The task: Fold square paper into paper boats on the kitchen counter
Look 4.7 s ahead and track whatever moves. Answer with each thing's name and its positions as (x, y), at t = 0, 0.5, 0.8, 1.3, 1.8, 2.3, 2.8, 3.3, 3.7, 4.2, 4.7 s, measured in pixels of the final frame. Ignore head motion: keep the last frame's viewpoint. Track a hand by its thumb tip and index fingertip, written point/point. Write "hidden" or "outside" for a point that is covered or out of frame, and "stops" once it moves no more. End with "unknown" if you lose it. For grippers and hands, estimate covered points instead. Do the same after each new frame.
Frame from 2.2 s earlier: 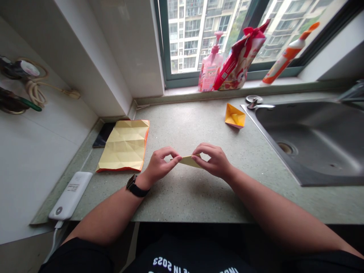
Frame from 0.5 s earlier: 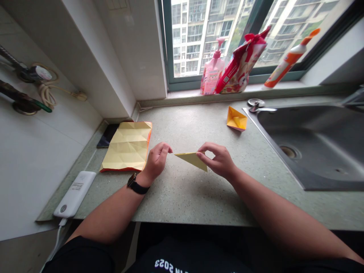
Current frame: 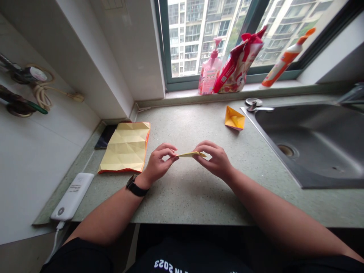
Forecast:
yellow paper boat: (191, 155) (187, 161) (184, 154) (183, 149) (184, 150) (185, 151) (184, 151) (186, 156) (185, 163) (183, 156) (182, 162)
left hand: (179, 156)/(176, 160) (183, 162)/(185, 162) (178, 156)/(177, 157) (175, 153)/(176, 145) (176, 154)/(179, 149) (178, 158)/(179, 149) (178, 158)/(178, 148) (180, 160)/(180, 150) (182, 165)/(184, 151) (180, 158)/(175, 163) (178, 154)/(177, 157)
right hand: (194, 155)/(193, 157) (188, 160)/(185, 162) (193, 153)/(190, 155) (197, 148)/(195, 150) (195, 150)/(191, 149) (194, 152)/(192, 138) (194, 150)/(192, 142) (192, 154)/(189, 148) (186, 163)/(190, 160) (195, 149)/(187, 162) (188, 164)/(192, 168)

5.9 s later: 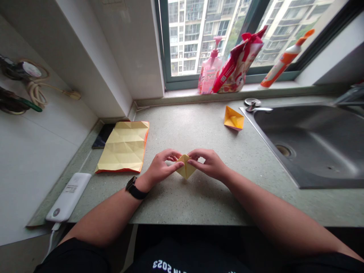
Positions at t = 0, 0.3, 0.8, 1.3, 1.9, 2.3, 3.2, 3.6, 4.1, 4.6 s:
yellow paper boat: (185, 167) (185, 169) (183, 168) (186, 155) (190, 141) (188, 147) (186, 153) (186, 155) (185, 166) (187, 159)
left hand: (184, 164)/(182, 160) (183, 161)/(181, 163) (180, 160)/(178, 162) (171, 150)/(169, 152) (164, 144)/(164, 146) (171, 157)/(176, 151) (176, 160)/(175, 151) (177, 158)/(177, 159) (183, 162)/(186, 159) (188, 170)/(194, 158)
right hand: (187, 161)/(186, 162) (186, 165)/(186, 166) (187, 163)/(187, 167) (197, 148)/(197, 151) (214, 135)/(211, 137) (205, 141)/(205, 144) (190, 156)/(190, 156) (189, 158)/(187, 160) (191, 153)/(199, 161) (197, 150)/(193, 151)

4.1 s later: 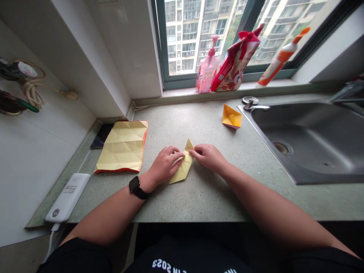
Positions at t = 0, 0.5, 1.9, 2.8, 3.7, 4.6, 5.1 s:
yellow paper boat: (184, 165) (186, 158) (183, 159) (182, 163) (184, 156) (182, 162) (185, 165)
left hand: (181, 161)/(185, 158) (187, 169)/(192, 156) (179, 185)/(187, 171) (171, 188)/(182, 176) (187, 168)/(192, 160) (176, 154)/(177, 151) (180, 166)/(177, 164)
right hand: (190, 152)/(197, 159) (195, 148)/(191, 149) (186, 164)/(190, 158) (186, 168)/(190, 158) (194, 155)/(187, 151) (193, 151)/(188, 144) (192, 156)/(184, 148)

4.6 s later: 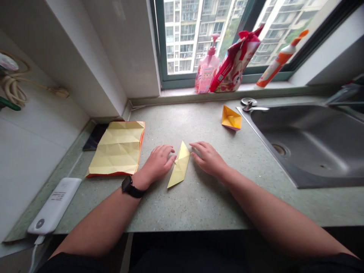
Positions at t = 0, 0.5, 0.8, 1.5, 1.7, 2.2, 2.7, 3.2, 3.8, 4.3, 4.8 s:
yellow paper boat: (180, 165) (183, 168) (184, 168) (184, 170) (185, 170) (187, 169) (189, 171) (188, 166) (187, 162) (186, 164) (194, 146)
left hand: (175, 157)/(176, 153) (178, 169)/(175, 166) (179, 168)/(177, 166) (179, 170)/(176, 168) (181, 168)/(178, 167) (180, 170)/(185, 159) (185, 167)/(184, 161) (182, 164)/(181, 161) (179, 163)/(185, 151) (178, 162)/(184, 150) (178, 152)/(177, 144)
right hand: (192, 153)/(187, 146) (191, 158)/(182, 150) (192, 159)/(183, 151) (192, 163)/(186, 159) (192, 163)/(188, 159) (192, 159)/(187, 159) (189, 164)/(183, 150) (187, 168)/(190, 164) (190, 165)/(193, 167) (187, 166)/(189, 166) (195, 147)/(195, 151)

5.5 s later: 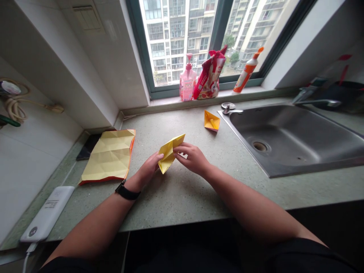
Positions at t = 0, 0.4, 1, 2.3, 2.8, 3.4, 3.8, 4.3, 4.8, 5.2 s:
yellow paper boat: (169, 152) (170, 149) (186, 131) (234, 115) (212, 120) (182, 145) (182, 146) (182, 147) (181, 149) (182, 150)
nested orange and pink paper boats: (212, 121) (212, 121) (212, 121) (211, 124) (169, 136) (166, 150) (168, 151) (169, 153) (170, 156) (172, 156)
left hand: (165, 153)/(171, 153) (164, 156)/(170, 153) (163, 154)/(166, 149) (205, 125)/(205, 124) (160, 140)/(158, 138) (158, 152)/(158, 146) (161, 154)/(161, 148) (162, 154)/(161, 149) (164, 154)/(163, 149) (168, 154)/(166, 150)
right hand: (174, 154)/(170, 154) (173, 154)/(174, 153) (190, 133)/(191, 136) (239, 118)/(235, 121) (216, 117)/(215, 123) (181, 141)/(187, 145) (181, 141)/(187, 146) (180, 142)/(187, 147) (179, 146)/(186, 149) (180, 146)/(187, 149)

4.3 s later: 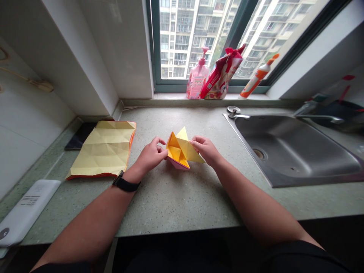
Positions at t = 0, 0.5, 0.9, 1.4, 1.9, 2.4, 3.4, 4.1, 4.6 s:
yellow paper boat: (189, 147) (187, 149) (188, 150) (188, 151) (186, 151) (185, 150) (183, 153) (180, 156) (179, 157)
nested orange and pink paper boats: (176, 153) (177, 156) (179, 157) (181, 158) (180, 156) (179, 155) (179, 155) (176, 163) (174, 163)
left hand: (165, 153)/(165, 147) (168, 153)/(167, 148) (172, 154)/(170, 149) (173, 154)/(172, 149) (189, 173)/(183, 172) (189, 173)/(184, 171) (188, 171)/(189, 173) (168, 150)/(173, 137) (167, 150)/(168, 141)
right hand: (188, 142)/(193, 148) (186, 146)/(192, 150) (186, 146)/(194, 150) (186, 148)/(194, 151) (186, 148)/(193, 151) (185, 147)/(192, 151) (182, 151)/(188, 155) (180, 155)/(186, 160) (181, 156)/(188, 160)

